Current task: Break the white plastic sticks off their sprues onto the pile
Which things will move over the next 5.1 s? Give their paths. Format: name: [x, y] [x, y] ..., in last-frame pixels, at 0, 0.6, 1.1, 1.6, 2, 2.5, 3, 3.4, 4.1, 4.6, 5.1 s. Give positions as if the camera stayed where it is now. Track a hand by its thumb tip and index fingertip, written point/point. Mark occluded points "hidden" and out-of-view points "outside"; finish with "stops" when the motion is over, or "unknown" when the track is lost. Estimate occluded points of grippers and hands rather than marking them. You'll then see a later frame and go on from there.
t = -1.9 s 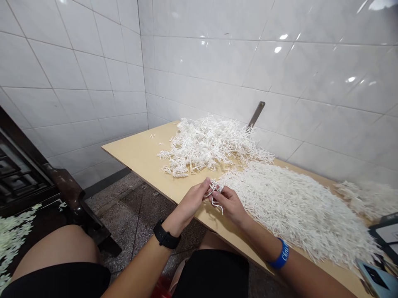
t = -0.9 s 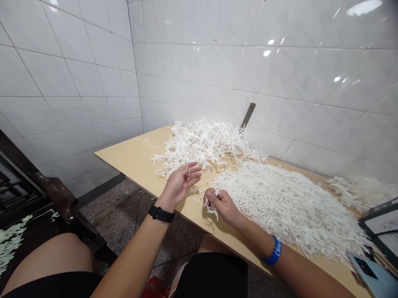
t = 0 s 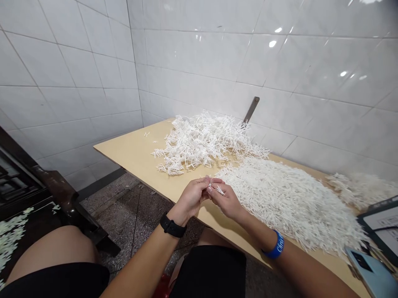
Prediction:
white plastic sprue with sticks: [215, 188] [217, 190] [226, 185] hidden hidden hidden hidden hidden hidden hidden hidden
white plastic sprue with sticks: hidden hidden hidden hidden [193, 196] [190, 191] [192, 197] [197, 195] [206, 187] [208, 188] [209, 194]
left hand: [211, 174]/[218, 183] [199, 169]/[208, 167] [212, 174]/[214, 172] [200, 170]/[202, 165] [192, 188]/[197, 186] [184, 190]/[189, 186] [188, 192]/[196, 190] [192, 180]/[202, 183] [202, 171]/[207, 177] [205, 180]/[210, 178] [200, 165]/[204, 165]
right hand: [207, 190]/[214, 204] [210, 182]/[211, 197] [219, 179]/[213, 182] [217, 150]/[218, 146] [186, 201]/[184, 190] [191, 196]/[191, 198] [187, 202]/[192, 194] [194, 199]/[198, 211] [202, 188]/[200, 183] [200, 187]/[201, 185] [203, 188]/[204, 200]

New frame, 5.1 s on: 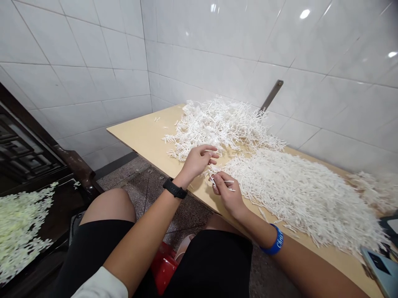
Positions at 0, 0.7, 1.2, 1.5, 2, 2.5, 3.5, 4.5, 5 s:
white plastic sprue with sticks: [221, 182] [224, 184] [226, 169] [225, 170] hidden hidden hidden hidden hidden
left hand: [213, 152]/[218, 153] [220, 141]/[222, 150] [229, 147]/[228, 158] [209, 147]/[215, 146] [210, 184]/[199, 168] [253, 168]/[239, 160] [340, 129]/[331, 126] [178, 157]/[179, 157] [187, 134]/[186, 136]

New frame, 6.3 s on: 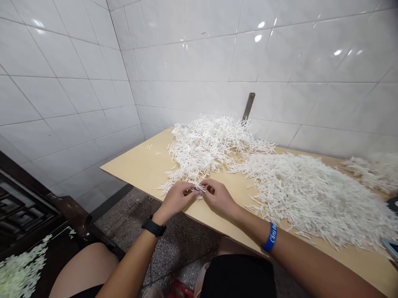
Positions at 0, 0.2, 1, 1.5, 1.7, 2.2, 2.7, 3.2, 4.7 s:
white plastic sprue with sticks: hidden hidden hidden hidden hidden [195, 198] [203, 201] [197, 200] [195, 177]
left hand: [198, 192]/[197, 194] [198, 192]/[197, 192] [196, 187]/[198, 179] [194, 186]/[189, 196] [190, 184]/[185, 194] [183, 178]/[181, 189] [165, 149]/[167, 154] [184, 172]/[191, 170] [200, 163]/[202, 167]
right hand: [203, 189]/[199, 186] [199, 192]/[197, 177] [206, 198]/[212, 210] [226, 185]/[222, 182] [197, 195]/[203, 194] [204, 201]/[206, 213] [217, 206]/[216, 211] [209, 209]/[205, 210] [187, 173]/[189, 173]

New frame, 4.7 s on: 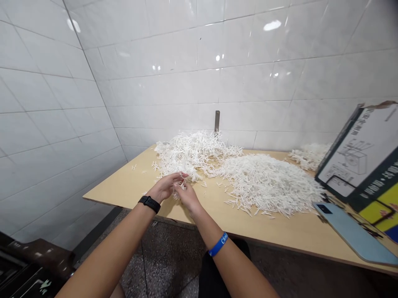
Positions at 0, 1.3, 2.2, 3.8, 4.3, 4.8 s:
white plastic sprue with sticks: [180, 186] [181, 191] [186, 227] hidden hidden [225, 223]
left hand: [183, 173]/[185, 176] [187, 177]/[189, 185] [180, 130]/[181, 134] [187, 150]/[186, 146] [178, 153]/[176, 146] [184, 167]/[181, 167]
right hand: [174, 183]/[176, 184] [177, 194]/[177, 198] [186, 217]/[186, 232] unknown

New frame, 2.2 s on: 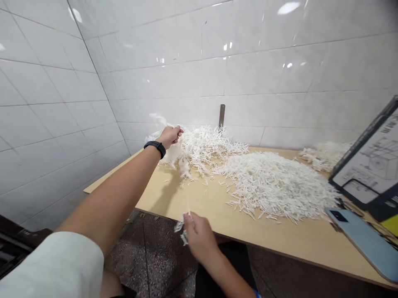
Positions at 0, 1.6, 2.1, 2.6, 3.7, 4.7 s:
white plastic sprue with sticks: [183, 230] hidden hidden [226, 227] [224, 225] [193, 190]
left hand: [181, 125]/[182, 129] [189, 146]/[188, 142] [179, 149]/[178, 142] [186, 165]/[183, 164] [225, 163]/[225, 167] [186, 185]/[192, 186]

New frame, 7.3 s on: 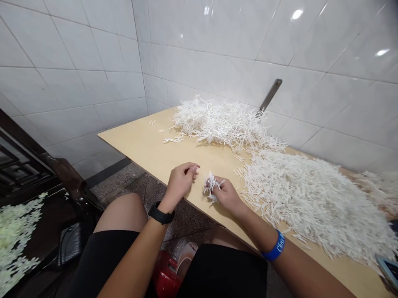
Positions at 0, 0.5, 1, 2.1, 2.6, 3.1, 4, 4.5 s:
white plastic sprue with sticks: [211, 187] [213, 186] [214, 189] [219, 182] [213, 183] [212, 179] [216, 193] [213, 190]
left hand: [195, 167]/[199, 169] [209, 180]/[213, 178] [193, 167]/[197, 163] [214, 184]/[214, 176] [205, 173]/[209, 177] [194, 168]/[196, 163] [196, 168]/[200, 168] [204, 174]/[205, 179]
right hand: [206, 183]/[207, 192] [210, 178]/[208, 186] [210, 180]/[208, 189] [217, 170]/[217, 178] [208, 177]/[208, 183] [212, 175]/[215, 190] [206, 186]/[205, 198] [205, 184]/[206, 196]

